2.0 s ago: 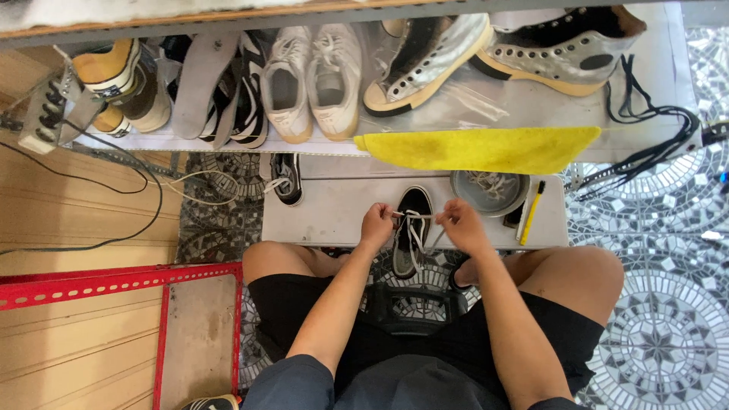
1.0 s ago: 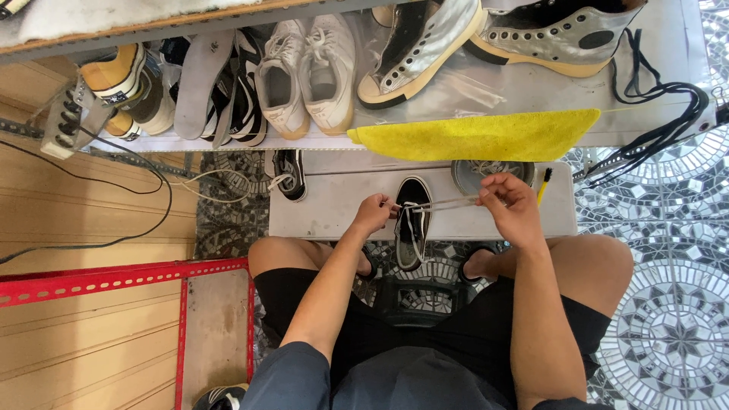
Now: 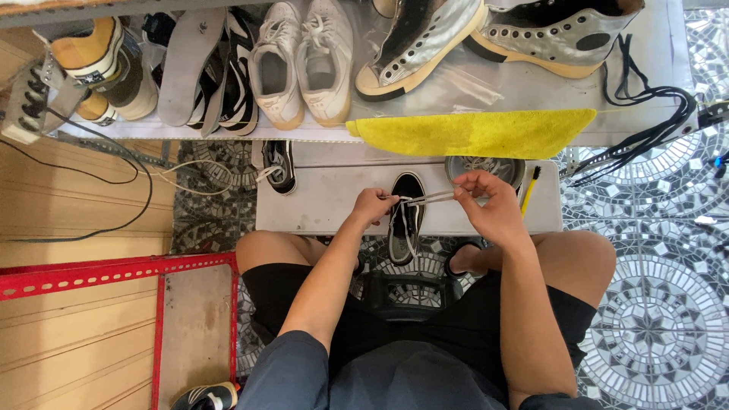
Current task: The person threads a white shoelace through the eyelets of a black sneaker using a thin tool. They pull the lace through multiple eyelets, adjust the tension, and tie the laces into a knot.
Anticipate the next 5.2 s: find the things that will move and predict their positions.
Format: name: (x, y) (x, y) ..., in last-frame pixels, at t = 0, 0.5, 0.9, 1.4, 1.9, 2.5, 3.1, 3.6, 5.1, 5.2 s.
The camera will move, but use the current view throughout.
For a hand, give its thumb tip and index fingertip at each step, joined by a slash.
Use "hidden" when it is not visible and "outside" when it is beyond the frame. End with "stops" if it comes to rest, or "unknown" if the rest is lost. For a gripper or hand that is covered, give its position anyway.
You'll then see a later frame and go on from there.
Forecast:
white shoelace: (420, 200) (418, 200) (407, 201) (409, 200) (410, 198) (413, 197) (420, 192) (425, 192) (423, 180) (422, 178)
left hand: (396, 197)/(391, 202) (386, 194)/(387, 201) (378, 203)/(379, 208) (393, 198)/(389, 201) (391, 201)/(392, 204) (390, 199)/(390, 206) (405, 197)/(408, 186) (414, 197)/(414, 200) (424, 185)/(418, 188) (427, 182)/(421, 184)
right hand: (456, 191)/(455, 183) (446, 191)/(444, 186) (434, 194)/(433, 187) (433, 196)/(430, 188) (432, 192)/(429, 185) (445, 185)/(437, 176) (440, 173)/(444, 170) (446, 180)/(448, 173) (433, 176)/(435, 167) (432, 177)/(434, 169)

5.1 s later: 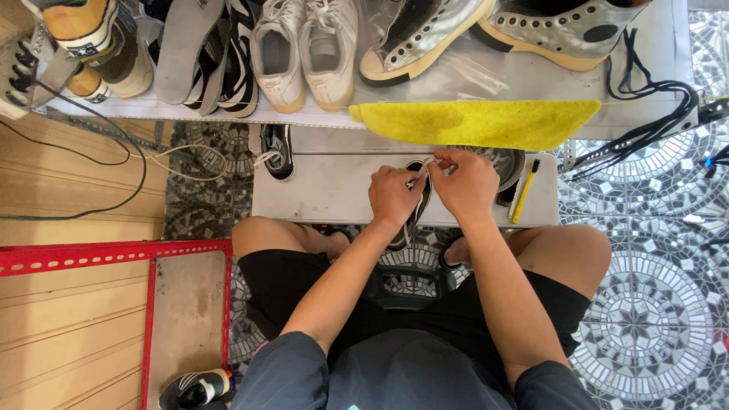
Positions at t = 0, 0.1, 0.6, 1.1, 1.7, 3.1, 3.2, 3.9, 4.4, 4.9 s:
black low-top sneaker: (412, 207) (414, 208) (405, 213) (407, 208) (406, 205) (397, 198) stops
white shoelace: (425, 169) (424, 167) (420, 176) (420, 181) (422, 178) (396, 173) (395, 172) (392, 175) (387, 179) (392, 175)
left hand: (425, 175)/(418, 177) (428, 171)/(423, 173) (420, 177)/(421, 165) (409, 182)/(406, 181) (396, 178)/(394, 185) (369, 183)/(378, 193) (369, 186)/(378, 192) (377, 184)/(381, 195) (371, 203)/(375, 213) (379, 189)/(379, 197)
right hand: (436, 165)/(437, 155) (434, 165)/(437, 158) (429, 168)/(422, 182) (431, 166)/(421, 166) (450, 163)/(445, 153) (419, 155)/(415, 148) (416, 156)/(412, 151) (407, 158)/(402, 152) (409, 154)/(406, 150) (407, 177)/(412, 141)

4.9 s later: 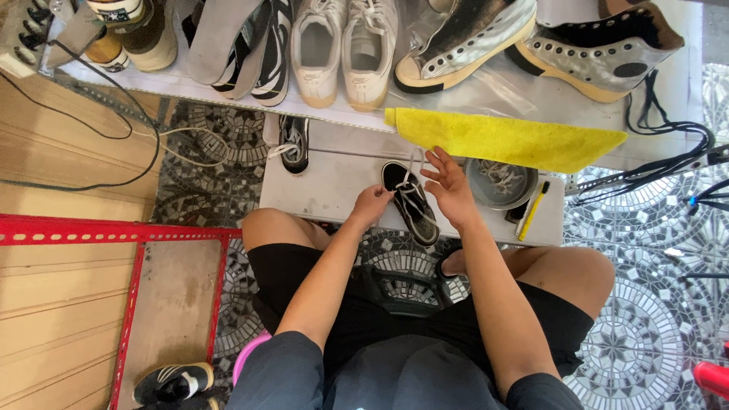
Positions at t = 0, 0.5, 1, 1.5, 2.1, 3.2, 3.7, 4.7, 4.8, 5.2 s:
black low-top sneaker: (411, 204) (408, 202) (412, 205) (411, 206) (412, 208) (422, 219) (426, 220) (427, 228) stops
white shoelace: (406, 180) (405, 179) (407, 188) (383, 194) (366, 201) (426, 207) (426, 206) (422, 214) stops
left hand: (391, 193)/(390, 201) (395, 188)/(392, 199) (378, 203)/(378, 209) (333, 204)/(334, 211) (289, 214)/(293, 224) (420, 199)/(420, 200) (422, 194)/(420, 196) (418, 205)/(414, 210) (417, 202)/(414, 211) (416, 208)/(414, 217)
right hand: (428, 183)/(436, 148) (413, 199)/(416, 189) (425, 202)/(428, 196) (424, 202)/(426, 194) (426, 203)/(428, 197) (432, 206)/(431, 201) (429, 203)/(428, 202) (421, 208)/(421, 209) (424, 205)/(424, 206) (436, 217)/(437, 209)

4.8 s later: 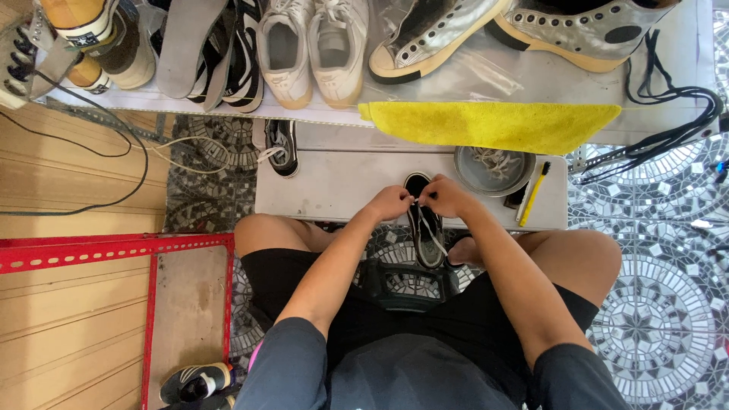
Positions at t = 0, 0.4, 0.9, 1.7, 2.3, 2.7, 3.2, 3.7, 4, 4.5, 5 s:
black low-top sneaker: (425, 222) (423, 222) (418, 224) (418, 223) (418, 216) (419, 217) (417, 205) (402, 192) (402, 192) (398, 193) (392, 209)
white shoelace: (419, 208) (418, 206) (414, 208) (413, 207) (401, 204) (409, 205) (423, 196) (424, 196) (447, 201) (499, 221) (524, 258)
left hand: (412, 196)/(411, 205) (410, 203)/(409, 212) (403, 204)/(402, 211) (405, 206)/(404, 214) (374, 214)/(370, 221) (396, 234)/(379, 227) (398, 206)/(394, 217) (410, 201)/(400, 200) (415, 200)/(408, 192) (411, 200)/(408, 190) (403, 217)/(400, 210)
right hand: (419, 199)/(420, 200) (432, 210)/(433, 202) (428, 210)/(426, 206) (426, 209)/(427, 205) (420, 211)/(424, 207) (419, 208)/(421, 210) (433, 203)/(435, 214) (456, 221)/(445, 235) (519, 229)/(507, 248) (647, 295)/(617, 288) (693, 345)/(669, 352)

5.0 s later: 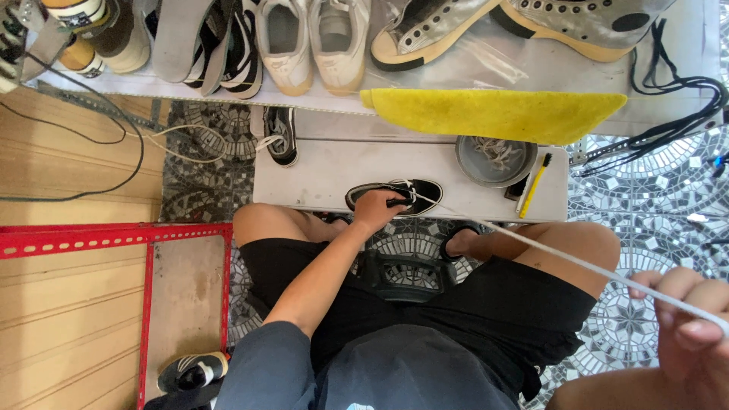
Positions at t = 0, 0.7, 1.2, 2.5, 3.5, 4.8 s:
black low-top sneaker: (396, 198) (419, 225) (430, 248) (414, 234) (409, 215) (404, 194)
white shoelace: (535, 245) (433, 211) (458, 235) (439, 242) (438, 209) (408, 191)
left hand: (408, 206)/(404, 199) (420, 228)/(422, 218) (437, 264)/(440, 253) (429, 255)/(424, 252) (424, 228)/(430, 234) (409, 202)/(409, 199)
right hand: (708, 331)/(683, 338) (547, 238)/(543, 215) (459, 248)/(456, 236) (440, 247)/(438, 236) (439, 226)/(451, 217) (430, 209)/(431, 211)

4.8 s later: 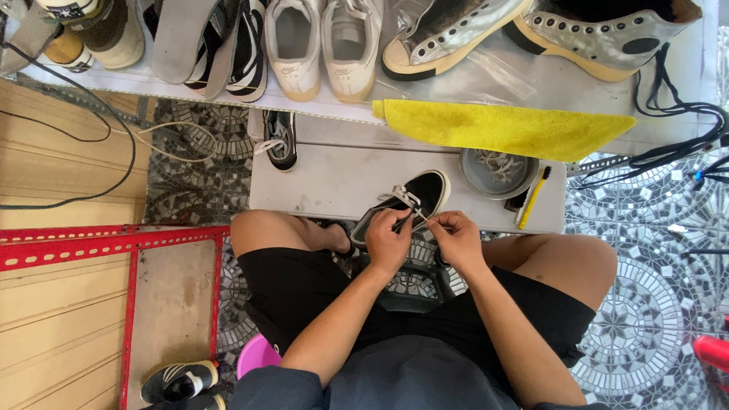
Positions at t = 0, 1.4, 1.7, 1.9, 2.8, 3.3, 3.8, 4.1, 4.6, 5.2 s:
black low-top sneaker: (404, 205) (402, 206) (393, 202) (397, 205) (394, 203) (395, 205) (397, 206) (388, 201) (401, 209) (399, 208)
left hand: (410, 213)/(410, 211) (408, 213)/(408, 212) (399, 210)/(398, 206) (401, 212)/(401, 208) (401, 212)/(401, 209) (402, 214)/(402, 211) (404, 216)/(405, 214) (396, 209)/(396, 207) (407, 219)/(409, 217) (406, 218)/(408, 216)
right hand: (430, 221)/(430, 222) (419, 216)/(423, 208) (424, 237)/(418, 232) (421, 227)/(417, 227) (426, 235)/(432, 240) (423, 226)/(421, 229) (416, 211)/(414, 214) (427, 240)/(422, 245) (419, 217)/(418, 217) (421, 221)/(425, 216)

